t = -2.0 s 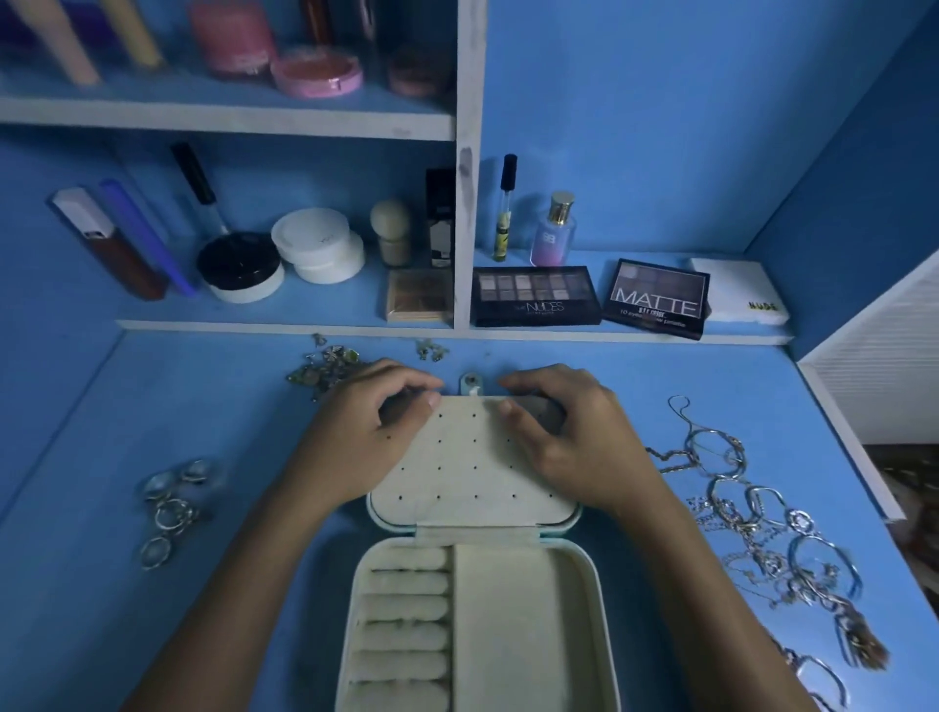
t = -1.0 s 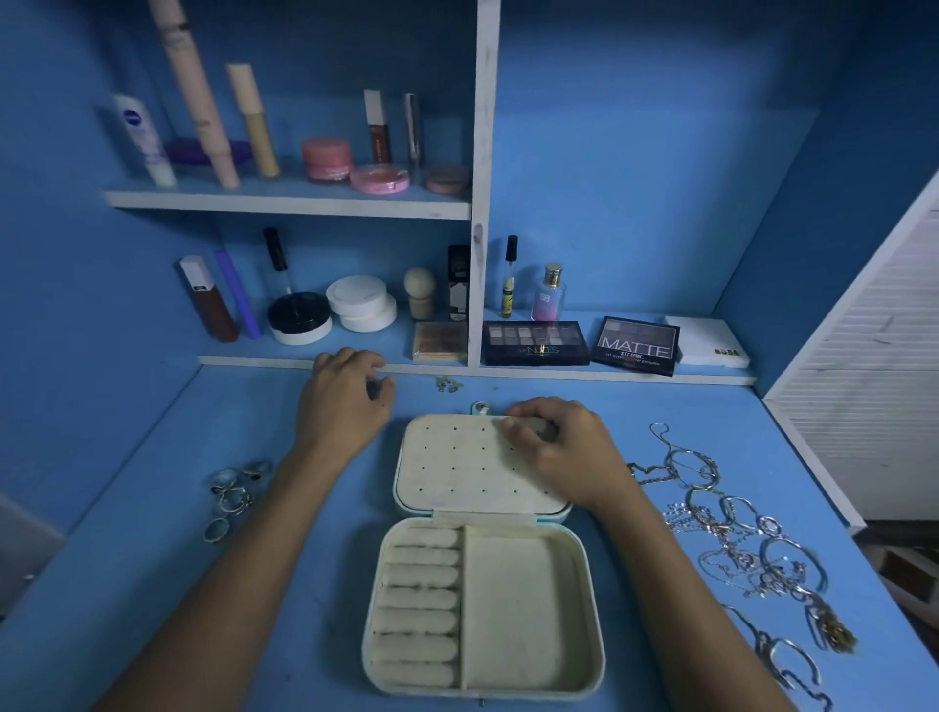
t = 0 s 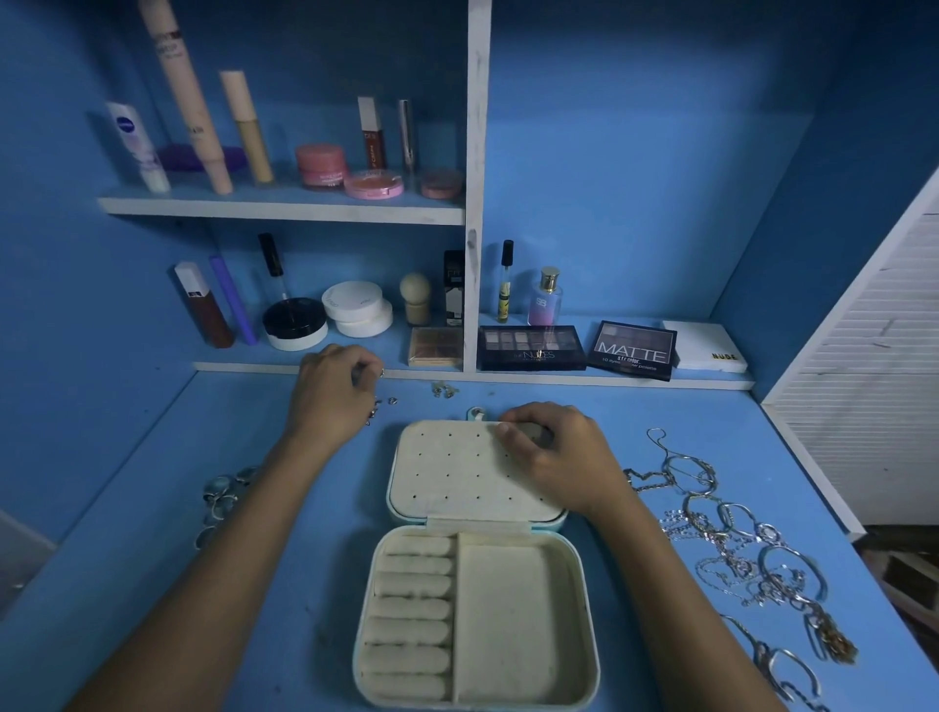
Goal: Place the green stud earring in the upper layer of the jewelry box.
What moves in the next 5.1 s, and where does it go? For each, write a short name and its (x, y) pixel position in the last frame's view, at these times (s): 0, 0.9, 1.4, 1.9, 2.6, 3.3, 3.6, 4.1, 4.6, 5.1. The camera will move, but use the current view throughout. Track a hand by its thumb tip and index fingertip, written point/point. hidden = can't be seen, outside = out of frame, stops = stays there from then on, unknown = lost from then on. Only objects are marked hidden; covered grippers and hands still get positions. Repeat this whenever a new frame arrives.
left hand: (368, 367)/(381, 371) (400, 419)/(401, 407) (414, 433)/(410, 410) (421, 447)/(418, 428) (433, 434)/(430, 428) (427, 433)/(425, 421) stops
right hand: (497, 423)/(498, 425) (499, 424)/(498, 423) (499, 423)/(500, 424) (499, 422)/(501, 424) (499, 422)/(500, 424) (488, 405)/(485, 417) (454, 386)/(448, 391) (447, 386)/(431, 387) (440, 388)/(429, 389) (434, 387)/(424, 389)

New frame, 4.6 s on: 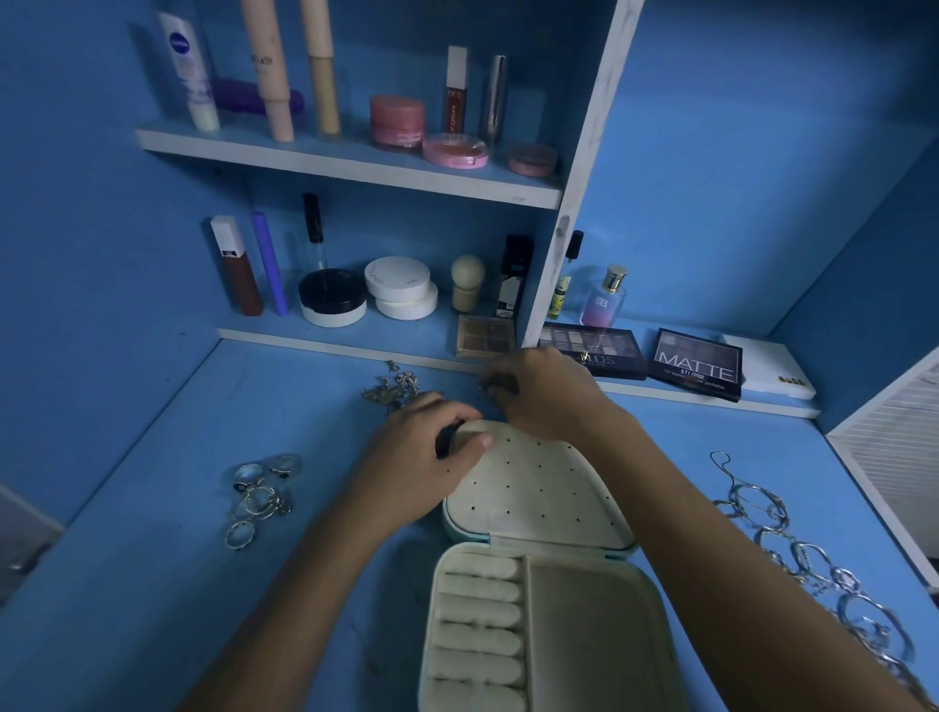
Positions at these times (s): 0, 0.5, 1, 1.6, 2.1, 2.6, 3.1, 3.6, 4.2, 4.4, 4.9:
cream perforated earring panel of the jewelry box: (537, 486) (537, 486) (537, 486) (545, 479) (556, 475) (587, 565) (576, 611) (575, 629) stops
tiny earring back: hidden hidden hidden hidden hidden (592, 413) (503, 539) (483, 582) (475, 591) stops
left hand: (486, 434)/(479, 415) (486, 434)/(480, 417) (486, 434)/(480, 420) (493, 430)/(490, 404) (493, 428)/(505, 401) (484, 569)/(471, 543) (463, 620)/(455, 606) stops
right hand: (491, 386)/(477, 384) (485, 384)/(472, 384) (478, 389)/(476, 391) (534, 359)/(515, 356) (620, 354)/(611, 352) (603, 408)/(600, 403) (510, 539)/(510, 544) (494, 575)/(486, 587) (482, 591)/(479, 596) (481, 593)/(477, 604) (475, 585)/(477, 606)

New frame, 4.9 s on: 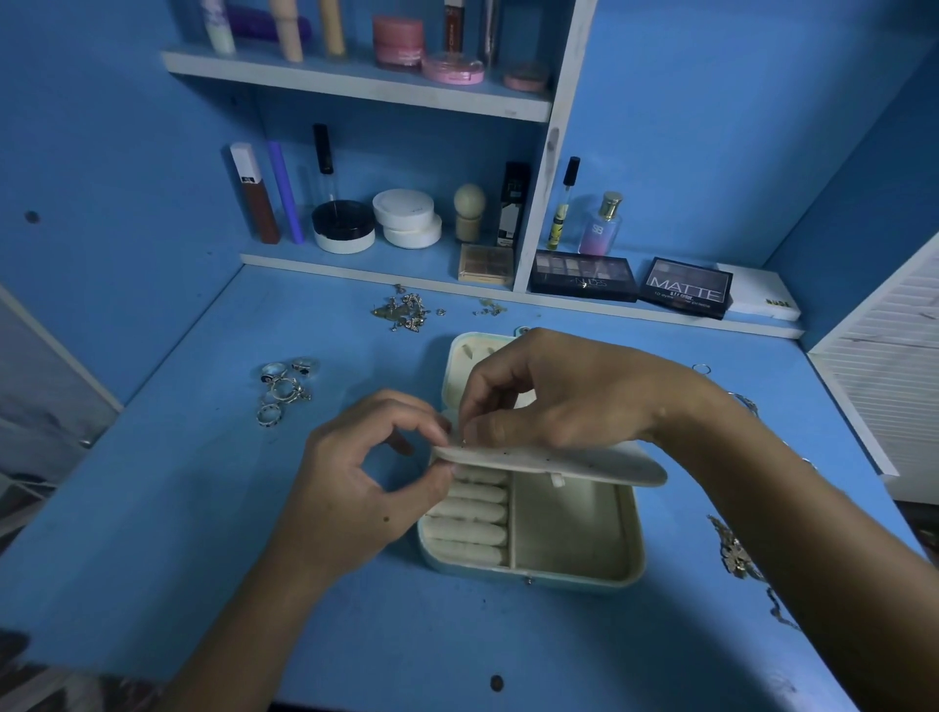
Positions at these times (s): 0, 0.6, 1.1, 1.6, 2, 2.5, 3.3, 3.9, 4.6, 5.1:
cream perforated earring panel of the jewelry box: (547, 461) (550, 456) (548, 379) (536, 367) (527, 379) stops
green stud earring: hidden hidden (482, 350) (479, 323) (477, 340) stops
green stud earring: hidden hidden hidden hidden hidden hidden hidden hidden (458, 319) (494, 336)
left hand: (453, 458)/(444, 439) (455, 452)/(445, 434) (485, 358)/(476, 322) (478, 327)/(477, 308) (474, 340)/(472, 330) (458, 327)/(459, 321) (388, 314)/(392, 313) (424, 297)/(422, 295) (454, 325)/(472, 301) (497, 346)/(496, 330)
right hand: (463, 428)/(464, 442) (465, 427)/(462, 438) (575, 342)/(569, 345) (559, 335)/(564, 316) (548, 349)/(557, 342) stops

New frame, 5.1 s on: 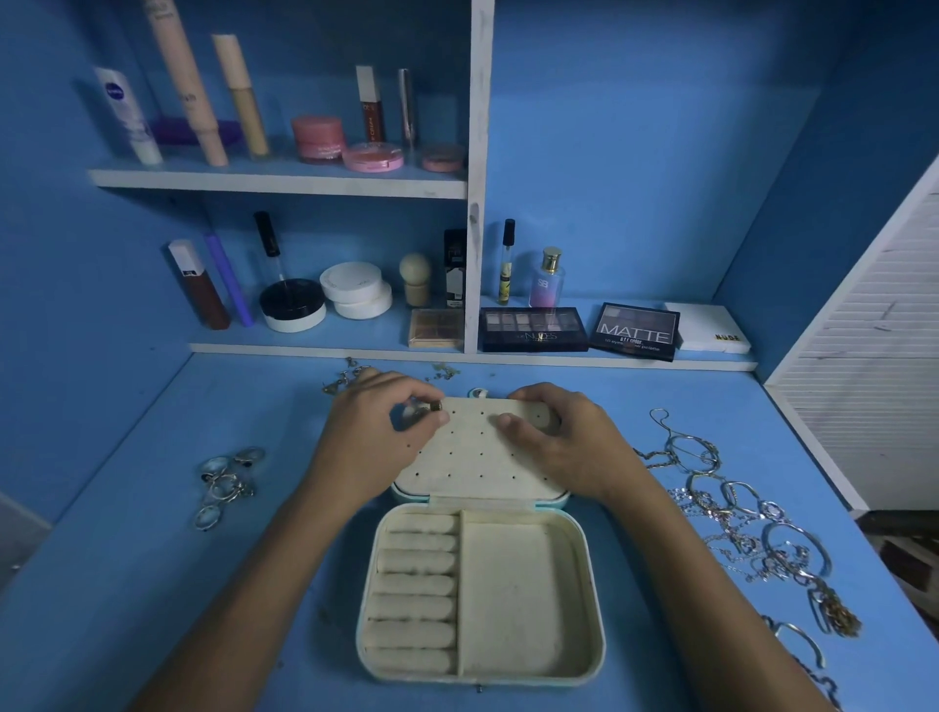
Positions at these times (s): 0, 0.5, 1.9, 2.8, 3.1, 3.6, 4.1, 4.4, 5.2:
cream perforated earring panel of the jewelry box: (478, 449) (479, 450) (481, 450) (481, 452) (481, 453) (481, 450) (480, 440) (480, 435) (487, 509)
green stud earring: (421, 410) (421, 410) (421, 410) (421, 410) (421, 410) (421, 410) (418, 403) (413, 400) (399, 513)
green stud earring: (439, 407) (449, 412) hidden hidden hidden hidden hidden (446, 397) (439, 514)
left hand: (444, 417)/(441, 400) (455, 420)/(452, 402) (450, 409)/(438, 398) (449, 410)/(438, 401) (450, 410)/(438, 400) (451, 411)/(437, 402) (446, 399)/(437, 381) (446, 399)/(432, 377) (434, 523)/(411, 506)
right hand: (497, 414)/(510, 402) (497, 415)/(511, 402) (498, 410)/(506, 402) (428, 371)/(427, 371) (426, 368)/(424, 368) (446, 363)/(443, 365) (515, 333)/(502, 329) (544, 328)/(531, 326) (516, 422)/(507, 420)

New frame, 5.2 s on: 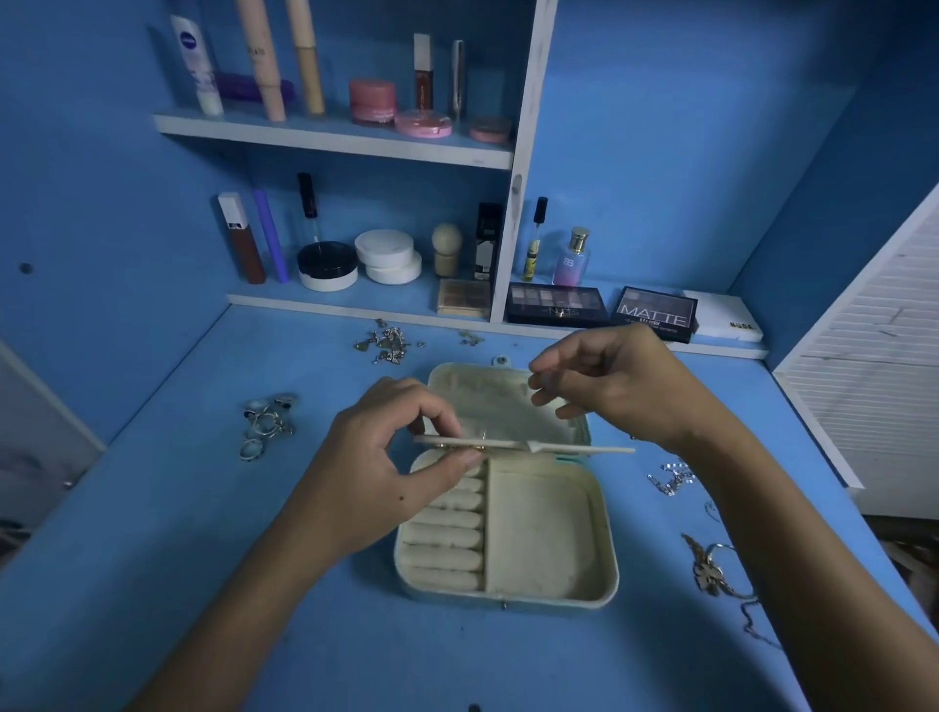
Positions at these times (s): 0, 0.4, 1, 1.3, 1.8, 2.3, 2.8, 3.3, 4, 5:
cream perforated earring panel of the jewelry box: (524, 446) (518, 477) (517, 483) (516, 487) (518, 495) (518, 497) (519, 496) (519, 498) (516, 410) (506, 405)
green stud earring: (442, 446) hidden hidden hidden hidden hidden hidden hidden (446, 391) (448, 371)
green stud earring: (480, 448) hidden hidden hidden hidden hidden hidden hidden (484, 394) (476, 371)
tiny earring back: hidden (509, 411) (492, 439) (483, 456) (476, 474) (475, 483) (478, 482) hidden hidden hidden
left hand: (475, 455)/(454, 439) (464, 493)/(448, 480) (461, 495)/(449, 481) (461, 494)/(447, 481) (460, 494)/(445, 482) (461, 493)/(445, 483) (462, 490)/(446, 484) (461, 491)/(447, 484) (476, 395)/(455, 380) (471, 370)/(458, 355)
right hand: (546, 380)/(538, 378) (524, 411)/(517, 418) (502, 443)/(495, 440) (489, 451)/(486, 458) (484, 466)/(480, 477) (481, 477)/(477, 486) (487, 472)/(485, 486) (481, 478)/(479, 488) (561, 398)/(554, 377) (527, 376)/(538, 360)

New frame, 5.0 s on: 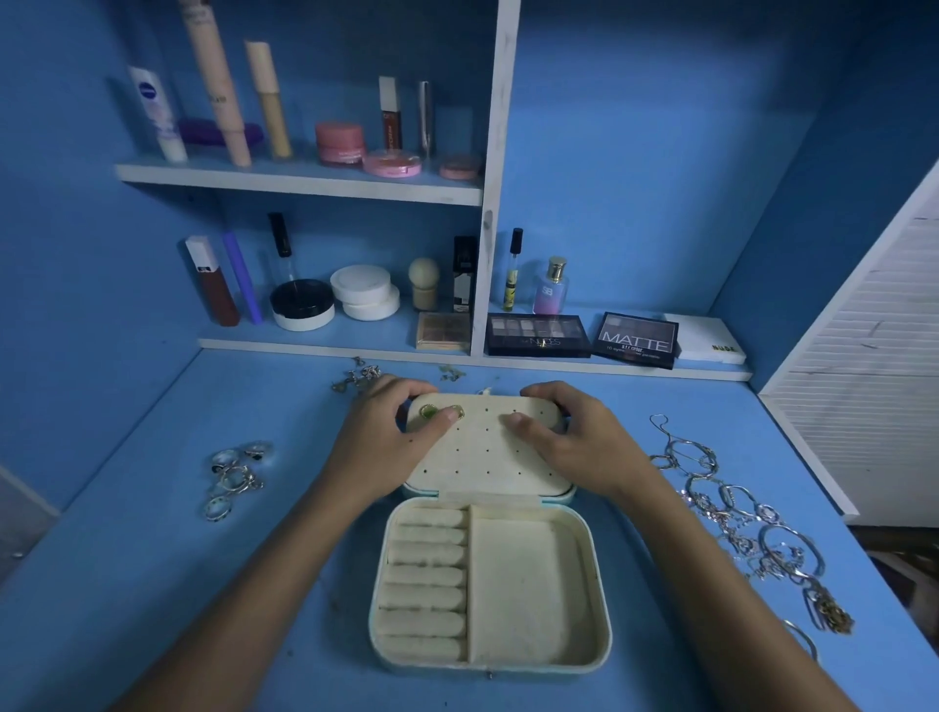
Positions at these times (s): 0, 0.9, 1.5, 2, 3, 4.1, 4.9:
small metal stud earring: hidden hidden hidden (340, 377) (423, 408) (474, 403) hidden
left hand: (451, 409)/(437, 393) (359, 365)/(362, 367) (340, 388)/(340, 387) (335, 370)/(333, 378) (433, 381)/(440, 381) (482, 414)/(484, 388) (498, 422)/(492, 410)

